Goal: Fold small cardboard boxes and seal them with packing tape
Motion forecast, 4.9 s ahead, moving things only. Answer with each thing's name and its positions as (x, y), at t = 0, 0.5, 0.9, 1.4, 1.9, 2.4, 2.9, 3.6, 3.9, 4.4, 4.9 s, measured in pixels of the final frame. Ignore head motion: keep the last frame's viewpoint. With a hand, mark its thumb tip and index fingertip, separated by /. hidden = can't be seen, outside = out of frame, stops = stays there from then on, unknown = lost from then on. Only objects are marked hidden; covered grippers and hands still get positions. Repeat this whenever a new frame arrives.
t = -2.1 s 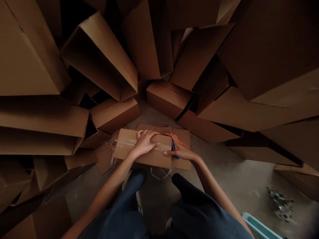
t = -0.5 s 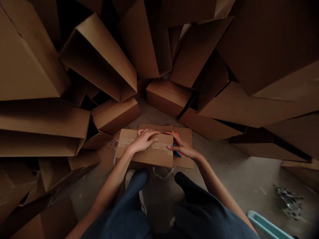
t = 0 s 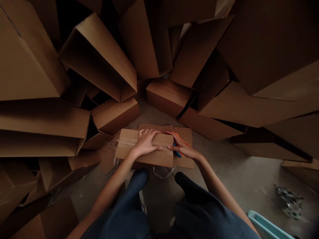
left hand: (163, 146)/(161, 134) (163, 147)/(161, 135) (166, 148)/(160, 135) (140, 141)/(123, 122) (127, 136)/(116, 127) (136, 139)/(116, 127) (152, 144)/(132, 124) (143, 143)/(125, 121) (142, 144)/(125, 122) (144, 146)/(125, 125) (138, 146)/(118, 126)

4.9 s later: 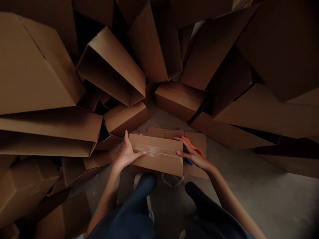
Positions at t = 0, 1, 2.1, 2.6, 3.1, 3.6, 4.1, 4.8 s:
small taped cardboard box: (155, 155) (154, 155) (168, 157) (165, 164) (161, 165) (146, 171) (154, 170) (159, 171)
left hand: (146, 151)/(126, 130) (140, 148)/(128, 134) unknown
right hand: (177, 152)/(174, 138) (176, 152)/(174, 139) (191, 155)/(190, 140) (168, 168)/(170, 135) (167, 167)/(170, 140) (174, 170)/(173, 141) (174, 167)/(174, 150) (169, 169)/(172, 145)

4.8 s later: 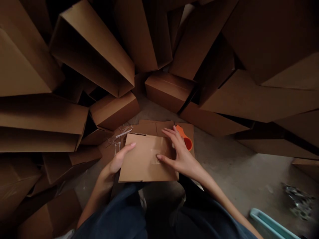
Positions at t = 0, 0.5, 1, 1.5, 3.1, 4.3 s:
small taped cardboard box: (149, 158) (152, 152) (148, 153) (147, 153) (148, 154) (150, 157)
left hand: (136, 143)/(145, 146) (134, 149)/(143, 145) (130, 152)/(142, 145) (130, 153)/(142, 147) (133, 158)/(141, 152) (129, 154)/(139, 149)
right hand: (158, 156)/(161, 133) (163, 156)/(177, 123) (161, 156)/(176, 121) (158, 154)/(180, 120) (160, 155)/(182, 120) (168, 153)/(188, 118)

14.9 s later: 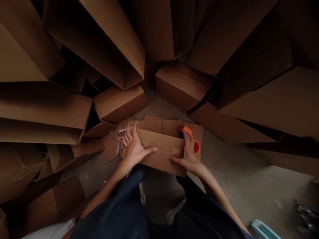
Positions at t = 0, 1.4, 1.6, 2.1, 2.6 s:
left hand: (156, 148)/(135, 123) (156, 147)/(137, 124) (151, 145)/(134, 121) (135, 138)/(133, 133) (134, 141)/(134, 136)
right hand: (170, 155)/(182, 129) (171, 149)/(185, 128) (173, 149)/(185, 128) (176, 147)/(190, 134) (187, 146)/(173, 143)

